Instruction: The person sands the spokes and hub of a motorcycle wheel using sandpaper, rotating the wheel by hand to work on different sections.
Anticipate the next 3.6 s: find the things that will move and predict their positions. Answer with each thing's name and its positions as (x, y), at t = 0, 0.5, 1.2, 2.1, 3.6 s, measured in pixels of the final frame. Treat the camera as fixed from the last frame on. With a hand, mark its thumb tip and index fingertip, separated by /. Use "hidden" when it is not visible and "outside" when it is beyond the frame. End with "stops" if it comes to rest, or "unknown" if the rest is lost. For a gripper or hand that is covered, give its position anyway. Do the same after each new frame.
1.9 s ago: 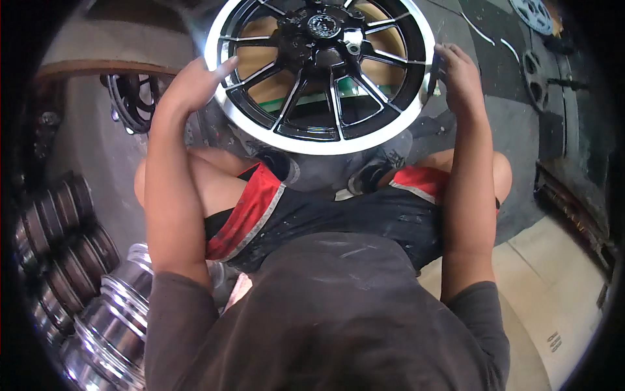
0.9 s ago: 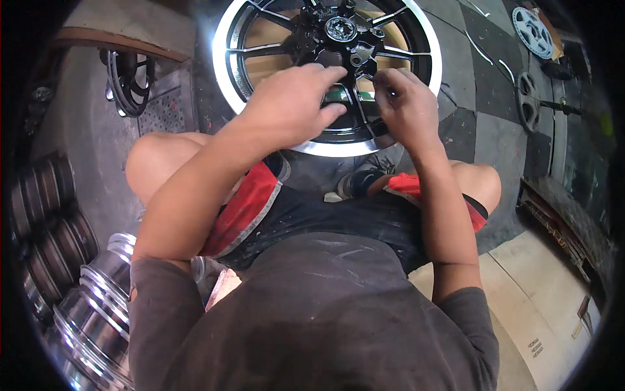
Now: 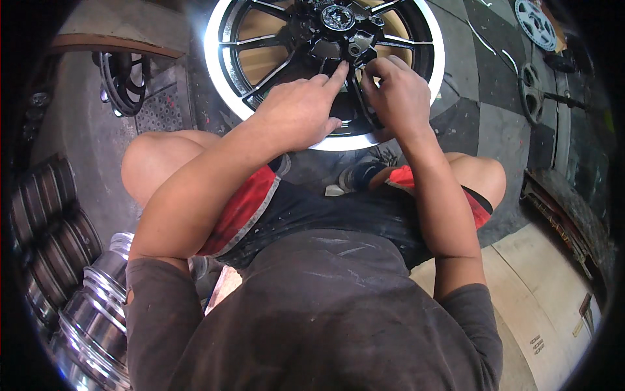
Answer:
left hand: (332, 122)/(342, 64) (331, 125)/(345, 67) (334, 127)/(339, 65) (336, 126)/(341, 77) (339, 128)/(338, 73)

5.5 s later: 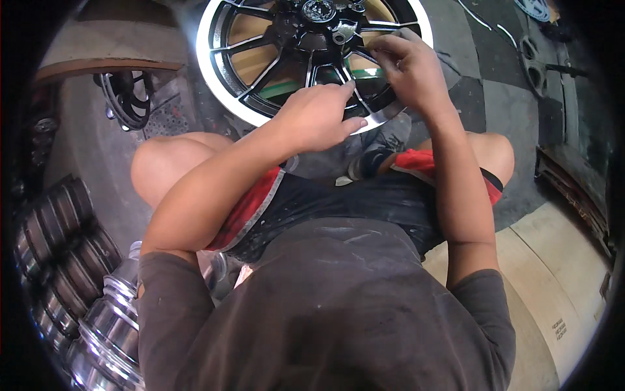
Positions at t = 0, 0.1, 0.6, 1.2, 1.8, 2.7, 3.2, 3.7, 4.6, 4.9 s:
folded strip of sandpaper: (383, 70) (377, 57) (372, 84) (359, 91) (360, 95) (366, 108) (367, 110) (369, 114) (426, 39) (430, 37)
left hand: (359, 124)/(345, 80) (353, 136)/(344, 93) (319, 132)/(334, 107) (323, 144)/(327, 73) (332, 145)/(333, 77) (332, 140)/(349, 103) (334, 140)/(353, 107) (336, 136)/(358, 115) (322, 93)/(334, 58) (302, 85)/(332, 58)
right hand: (375, 52)/(373, 41) (372, 42)/(373, 34) (363, 68)/(363, 65) (349, 69)/(351, 65) (353, 74)/(355, 71) (370, 99)/(372, 96) (375, 103)/(372, 99) (377, 115)/(381, 104) (420, 26)/(423, 27) (423, 32)/(426, 33)

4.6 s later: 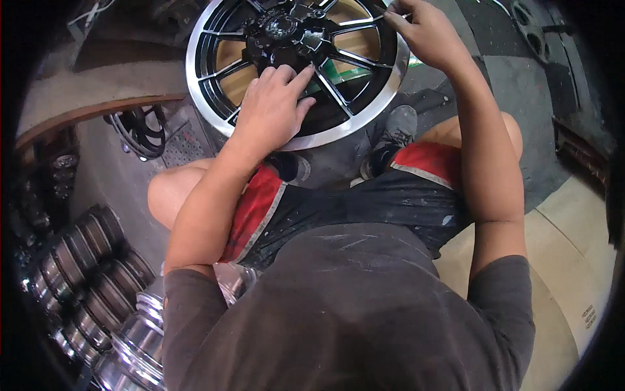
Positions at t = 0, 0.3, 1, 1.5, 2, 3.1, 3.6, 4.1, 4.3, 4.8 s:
black spoked motorcycle wheel with silver rim: (284, 41) (281, 42) (284, 40) (285, 41) (301, 35) (282, 42) stops
folded strip of sandpaper: (398, 23) (402, 21) (393, 27) (375, 41) (384, 59) (321, 87) (317, 84) (345, 96) (296, 65) (293, 62)
left hand: (308, 102)/(312, 66) (289, 97)/(311, 66) (317, 127)/(317, 102) (332, 141)/(355, 115) (300, 121)/(299, 100) (288, 92)/(295, 78) (284, 94)/(295, 83) (282, 96)/(290, 84) (277, 63)/(287, 59) (280, 77)/(276, 68)
right hand: (387, 13)/(393, 13) (393, 17)/(398, 18) (380, 26)/(383, 24) (369, 35)/(373, 29) (374, 47)/(377, 38) (316, 77)/(320, 70) (319, 77)/(322, 73) (328, 80)/(322, 75) (308, 62)/(303, 54) (307, 55)/(307, 47)

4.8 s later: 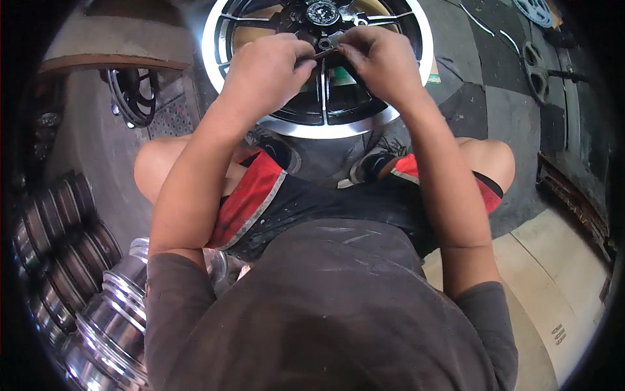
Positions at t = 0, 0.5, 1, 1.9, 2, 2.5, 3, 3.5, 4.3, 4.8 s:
folded strip of sandpaper: (326, 52) (322, 60) (322, 60) (322, 73) (321, 74) (321, 71) (323, 71) (322, 98) (320, 114) (321, 120)
left hand: (311, 62)/(308, 53) (303, 70)/(305, 64) (302, 70)/(303, 64) (304, 81)/(301, 78) (303, 82)/(300, 80) (299, 75)/(299, 74) (306, 71)/(304, 66) (303, 95)/(300, 93) (302, 111)/(302, 108) (300, 116)/(299, 113)
right hand: (342, 48)/(342, 41) (331, 63)/(335, 57) (331, 63)/(335, 58) (333, 76)/(335, 76) (333, 78)/(336, 78) (335, 77)/(334, 75) (335, 72)/(336, 72) (338, 98)/(336, 96) (338, 115)/(337, 112) (339, 121)/(337, 118)

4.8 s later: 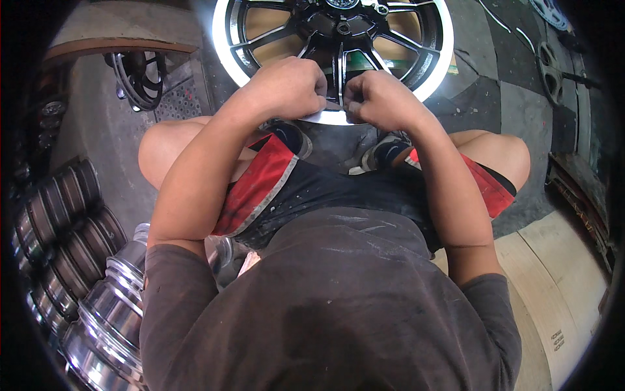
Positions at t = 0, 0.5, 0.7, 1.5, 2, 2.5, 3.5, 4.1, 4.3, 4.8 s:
folded strip of sandpaper: (335, 106) (359, 23) (369, 37) (445, 14) (413, 52) (396, 56) (371, 66) (369, 66) (368, 66) (369, 73)
left hand: (314, 100)/(312, 97) (351, 33)/(358, 26) (342, 14)/(349, 12) (334, 117)/(338, 98) (330, 127)/(355, 92) (290, 115)/(309, 86) (336, 129)/(344, 43) (334, 127)/(344, 41) (333, 126)/(345, 42) (330, 124)/(344, 47)
right hand: (354, 107)/(352, 104) (362, 53)/(355, 37) (365, 59)/(351, 44) (445, 18)/(431, 26) (408, 34)/(414, 39) (400, 57)/(398, 59) (368, 58)/(373, 54) (368, 56)/(372, 52) (368, 55)/(373, 54) (367, 61)/(374, 61)

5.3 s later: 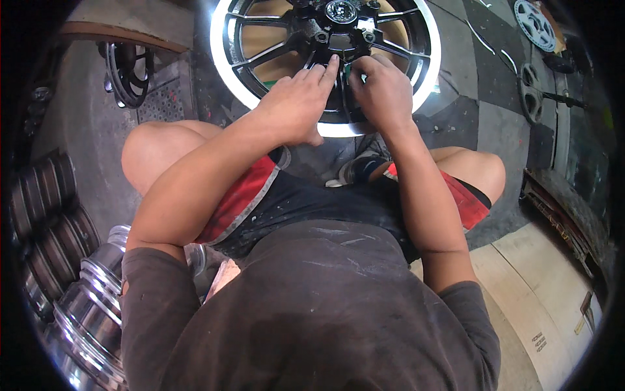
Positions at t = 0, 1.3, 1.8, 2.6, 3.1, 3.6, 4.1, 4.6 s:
folded strip of sandpaper: (353, 92) (351, 97) (354, 111) (354, 119) (355, 118) (340, 57) (337, 52) (332, 56)
left hand: (314, 134)/(333, 58) (317, 137)/(330, 70) (315, 144)/(334, 97) (315, 140)/(340, 111) (315, 139)/(341, 112) (342, 41)/(346, 56) (319, 56)/(319, 49) (316, 60)/(319, 54)
right hand: (353, 71)/(359, 71) (351, 74)/(355, 76) (358, 99)/(362, 97) (362, 117)/(364, 110) (367, 123)/(367, 112) (369, 49)/(362, 45) (356, 51)/(356, 43) (344, 56)/(348, 50)

